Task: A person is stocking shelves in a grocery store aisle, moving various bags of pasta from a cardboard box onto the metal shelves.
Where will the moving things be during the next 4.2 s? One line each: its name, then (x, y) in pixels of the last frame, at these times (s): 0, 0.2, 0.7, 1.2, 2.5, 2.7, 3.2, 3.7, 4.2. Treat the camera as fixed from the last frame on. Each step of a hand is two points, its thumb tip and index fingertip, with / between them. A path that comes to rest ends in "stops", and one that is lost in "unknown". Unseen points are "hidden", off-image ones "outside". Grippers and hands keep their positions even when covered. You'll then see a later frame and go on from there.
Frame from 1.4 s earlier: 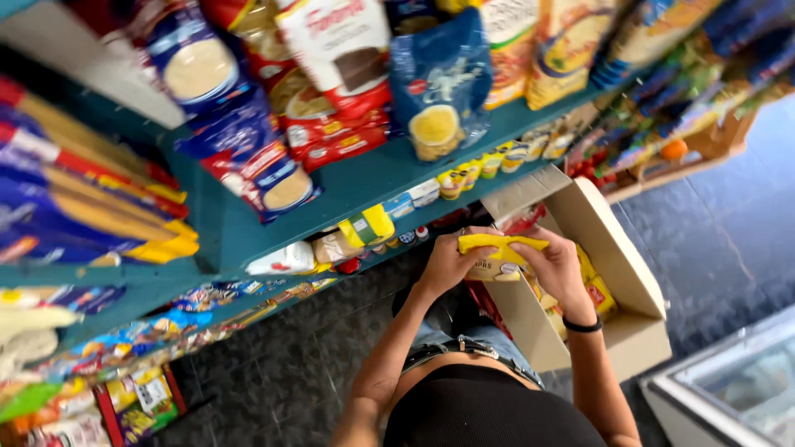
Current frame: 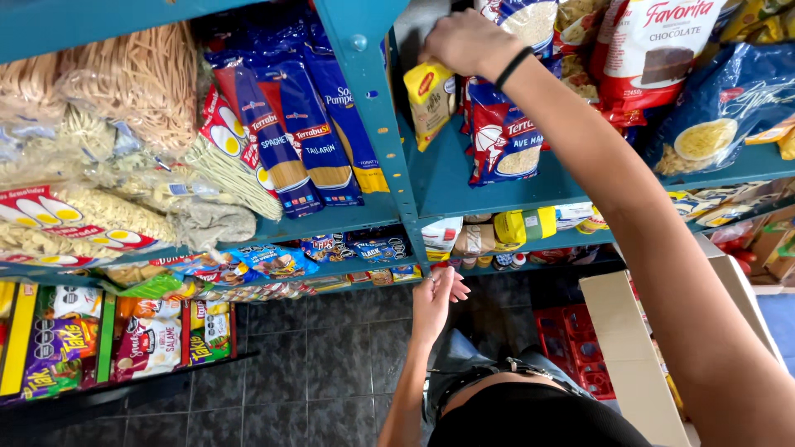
yellow Maggi mashed potato packet: (430, 101) (418, 59) (423, 56) (422, 46) hidden hidden hidden hidden (403, 37)
yellow Maggi mashed potato packet: hidden hidden hidden (668, 361) (668, 361) (668, 361) (685, 356) (742, 329) (633, 284)
left hand: (451, 272)/(463, 282) (469, 278)/(479, 291) (490, 281)/(499, 292) (510, 283)/(516, 296) (680, 369)/(693, 381) (693, 367)/(698, 384) (703, 355)/(709, 372) (719, 330)/(700, 308) (624, 273)/(619, 265)
right hand: (441, 67)/(424, 59) (433, 35)/(419, 21) (432, 14)/(423, 23) (423, 86)/(424, 91) (681, 390)/(684, 396) (681, 377)/(681, 384) (692, 358)/(687, 365) (762, 346)/(747, 335) (674, 269)/(671, 258)

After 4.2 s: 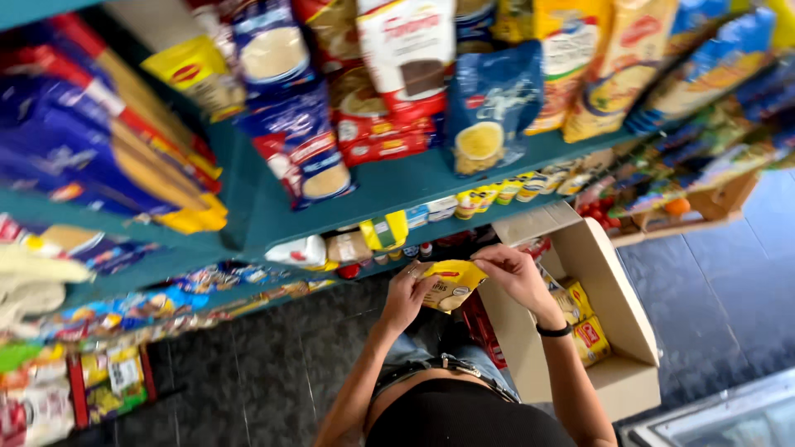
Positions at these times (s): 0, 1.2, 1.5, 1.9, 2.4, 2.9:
yellow Maggi mashed potato packet: (451, 284) (207, 103) (209, 97) (183, 83) (201, 74) (302, 133)
left hand: (440, 276)/(440, 267) (246, 216)/(237, 202) (239, 148)/(230, 133) (252, 106)/(163, 75) (251, 93)/(170, 74) (451, 261)/(453, 243)
right hand: (474, 268)/(472, 257) (229, 70)/(219, 69) (223, 44)/(205, 27) (206, 44)/(185, 51) (404, 256)/(392, 256) (503, 377)/(504, 373)

